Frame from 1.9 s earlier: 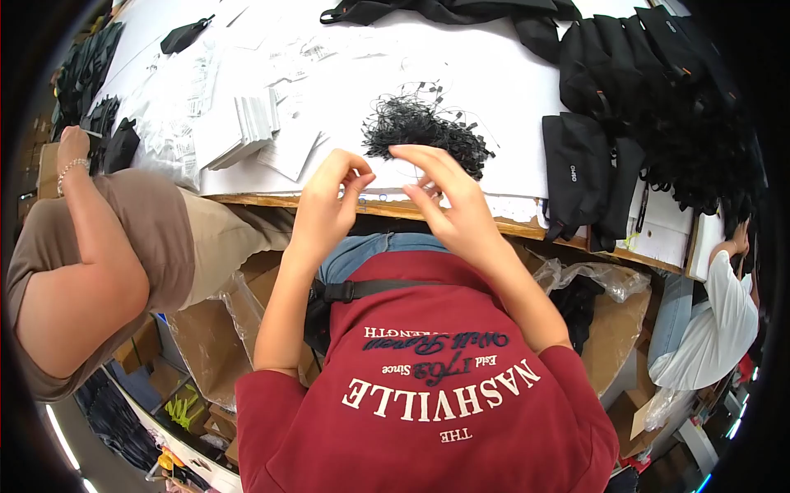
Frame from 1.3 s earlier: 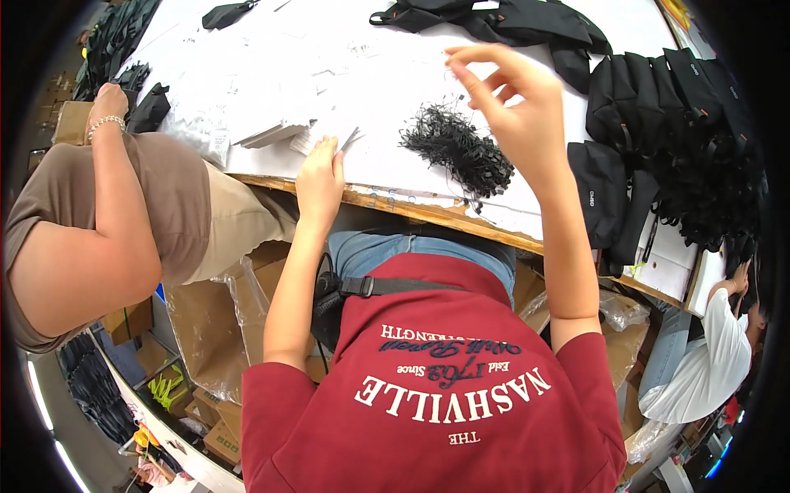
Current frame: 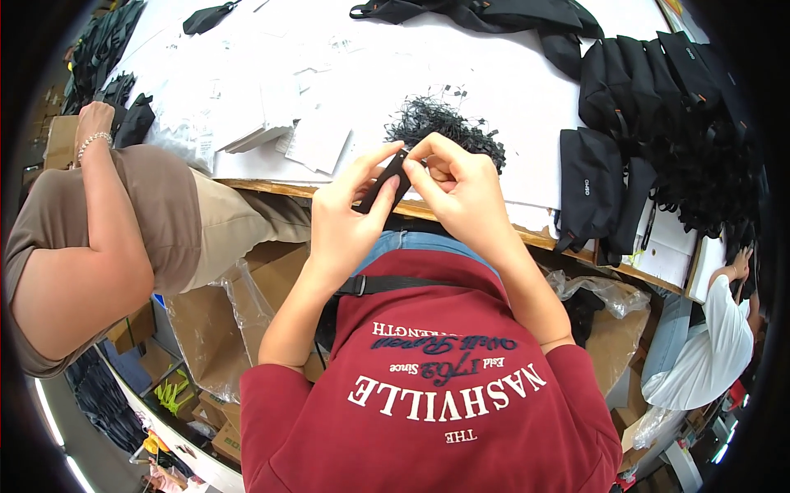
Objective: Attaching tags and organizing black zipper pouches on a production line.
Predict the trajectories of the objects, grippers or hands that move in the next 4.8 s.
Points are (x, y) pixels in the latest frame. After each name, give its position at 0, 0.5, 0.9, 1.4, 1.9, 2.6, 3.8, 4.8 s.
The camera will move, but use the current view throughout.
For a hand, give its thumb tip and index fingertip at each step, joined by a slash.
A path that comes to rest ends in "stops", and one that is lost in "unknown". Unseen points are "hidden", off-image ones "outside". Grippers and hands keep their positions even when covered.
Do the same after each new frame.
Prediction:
black zipper pouch: (389, 11) (389, 11) (389, 11) (430, 18) (458, 97) (464, 103) (464, 103) (458, 152)
black hang tag: (386, 185) (408, 202) (427, 186) (468, 193) (476, 192) (464, 197) (480, 211) hidden
black tag string fastener: (406, 153) (420, 162) (453, 153) (481, 168) (467, 158) (489, 166) hidden hidden
left hand: (396, 182)/(397, 143) (401, 181)/(410, 161) (408, 87)/(410, 86) (409, 45)/(396, 39) (451, 154)/(457, 143) (460, 158)/(462, 155) (470, 210)/(467, 204) (437, 197)/(466, 175)
right hand: (411, 168)/(418, 167) (423, 167)/(425, 171) (460, 151)/(453, 161) (489, 172)/(480, 174) (467, 167)/(468, 158) (510, 175)/(509, 164) (486, 142)/(487, 144) (514, 163)/(511, 151)

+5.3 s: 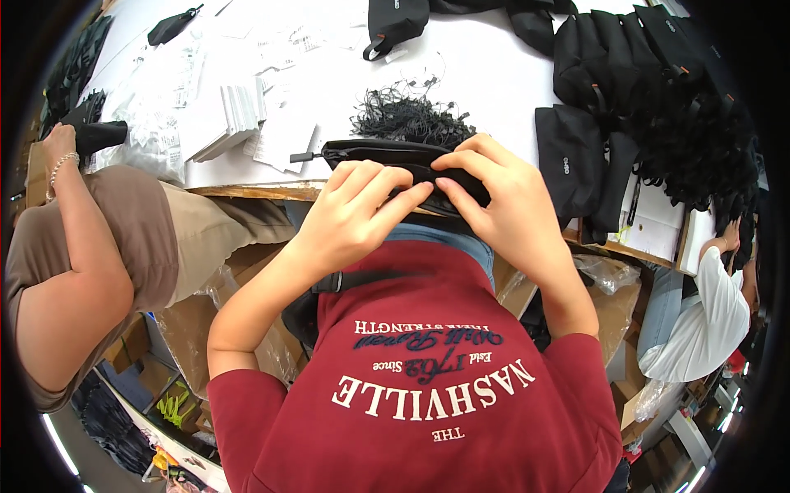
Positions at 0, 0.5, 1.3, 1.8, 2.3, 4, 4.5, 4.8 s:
black zipper pouch: (407, 170) (388, 231) (375, 242) (375, 242) (350, 221) (394, 225) (433, 160) (410, 144)
black hang tag: hidden hidden (461, 229) (452, 265) (531, 185) hidden hidden hidden
small white packet: hidden hidden hidden hidden hidden (358, 154) (416, 87) (412, 134)
left hand: (387, 205)/(423, 185) (375, 263)/(392, 253) (367, 270)/(373, 267) (350, 270)/(346, 257) (327, 240)/(320, 231) (385, 159)/(390, 149) (401, 72)/(395, 64) (376, 126)/(357, 68)
right hand: (446, 186)/(451, 169) (429, 247)/(434, 236) (419, 271)/(424, 266) (448, 291)/(436, 224) (526, 197)/(530, 191) (431, 258)/(441, 233) (474, 213)/(480, 199) (466, 202)/(469, 188)

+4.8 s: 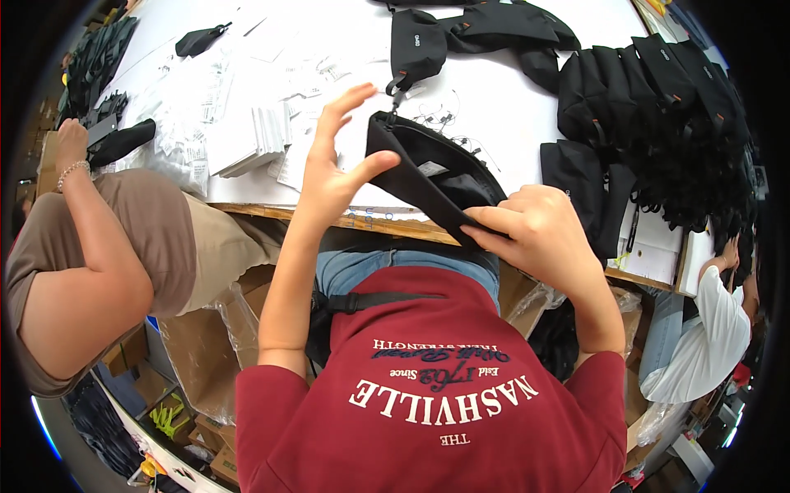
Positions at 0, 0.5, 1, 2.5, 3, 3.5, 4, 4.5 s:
black zipper pouch: (434, 179) (413, 192) (413, 191) (377, 193) (409, 231) (458, 234) (639, 216) (635, 217)
left hand: (401, 160)/(385, 105) (374, 178)/(374, 148) (345, 156)/(354, 135) (301, 113)/(328, 108) (372, 220)/(356, 192) (383, 238)/(387, 204) (276, 164)/(250, 141) (260, 150)/(226, 134)
right hand: (477, 232)/(480, 219) (452, 256)/(434, 190) (495, 213)/(493, 184) (448, 224)/(453, 207) (484, 216)/(464, 189) (500, 265)/(498, 234) (624, 260)/(639, 243) (627, 228)/(634, 216)

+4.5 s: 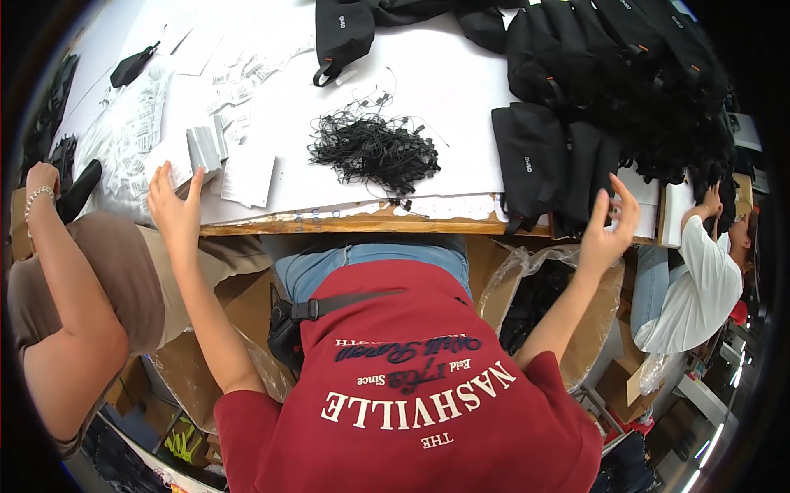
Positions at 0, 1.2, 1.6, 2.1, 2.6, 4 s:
black zipper pouch: (344, 31) (344, 31) (344, 31) (344, 31) (344, 31) (353, 118)
black hang tag: hidden (151, 151) (333, 192) (345, 183) (359, 206) (401, 202)
black tag string fastener: hidden (445, 83) (356, 146) (370, 149) (366, 159) (388, 168)
left hand: (198, 172)/(164, 163) (155, 149)/(148, 141) (340, 179)/(337, 146) (357, 179)/(355, 148) (355, 179)/(358, 159) (371, 161)/(380, 148)
right hand: (597, 189)/(603, 176) (446, 52)/(443, 18) (364, 158)/(371, 130) (377, 161)/(382, 136) (372, 165)/(375, 162) (392, 175)/(389, 165)

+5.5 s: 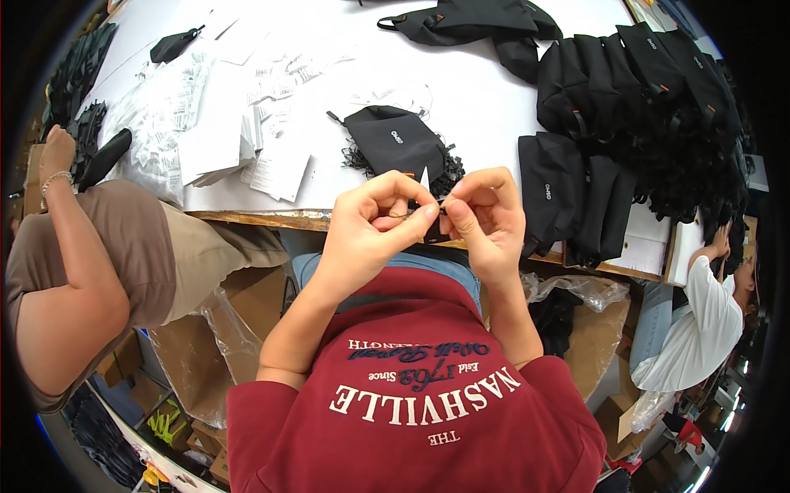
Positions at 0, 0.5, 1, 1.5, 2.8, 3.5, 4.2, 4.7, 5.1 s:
black zipper pouch: (395, 143) (395, 143) (384, 148) (380, 186) (361, 225) (390, 260) (389, 293) (393, 306) (362, 236)
black hang tag: (432, 227) (430, 231) hidden hidden (476, 220) (553, 190) (544, 161) (527, 167) (434, 160)
black tag string fastener: (441, 203) (437, 198) hidden hidden (425, 186) (487, 205) (502, 224) (493, 225) hidden
left hand: (430, 210)/(428, 208) (430, 210)/(427, 206) (453, 267)/(453, 258) (374, 210)/(379, 184) (356, 228)/(339, 220) (385, 294)/(368, 233) (389, 315)/(376, 300) (373, 327)/(388, 310) (358, 250)/(360, 247)
right hand: (449, 203)/(461, 189) (439, 201)/(455, 192) (384, 177)/(404, 158) (418, 194)/(423, 185) (486, 190)/(452, 189) (541, 202)/(541, 181) (551, 158)/(537, 153) (534, 163)/(520, 160) (499, 178)/(508, 147)

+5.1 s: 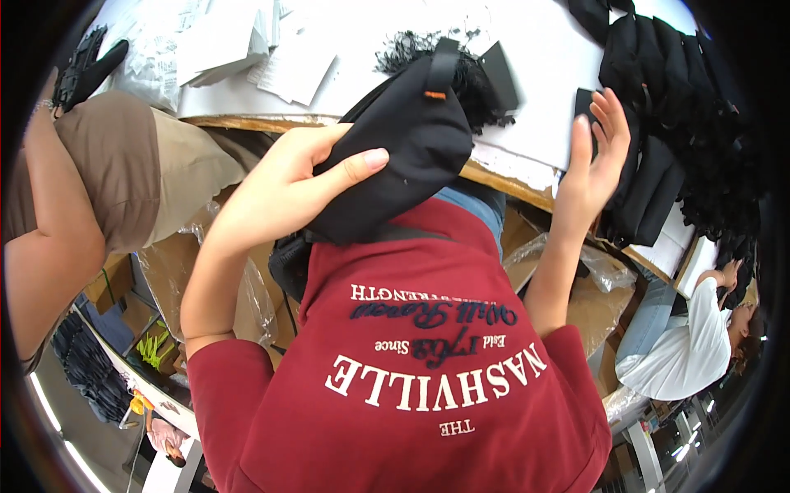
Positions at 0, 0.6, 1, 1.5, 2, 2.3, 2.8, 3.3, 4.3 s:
black zipper pouch: (393, 150) (374, 124) (378, 185) (331, 169) (413, 182) (417, 197) (426, 147) (433, 168) (444, 89)
black hang tag: (500, 78) (516, 112) (523, 131) (530, 149) (597, 107) (527, 106) (559, 93) hidden hidden
black tag string fastener: hidden hidden hidden (462, 137) (534, 134) (522, 161) hidden hidden hidden
left hand: (386, 166)/(386, 163) (362, 114)/(375, 114) (322, 183)/(359, 168) (313, 178)/(318, 165) (385, 217)/(378, 195) (396, 238)/(392, 214) (383, 182)/(385, 163) (411, 188)/(418, 174) (383, 69)/(391, 33)
right hand: (567, 121)/(580, 92) (480, 192)/(486, 185) (431, 173)/(438, 111) (527, 160)/(527, 145) (601, 109)/(587, 103) (528, 108)/(513, 103) (577, 89)/(567, 98) (456, 190)/(462, 179) (484, 163)/(495, 145)

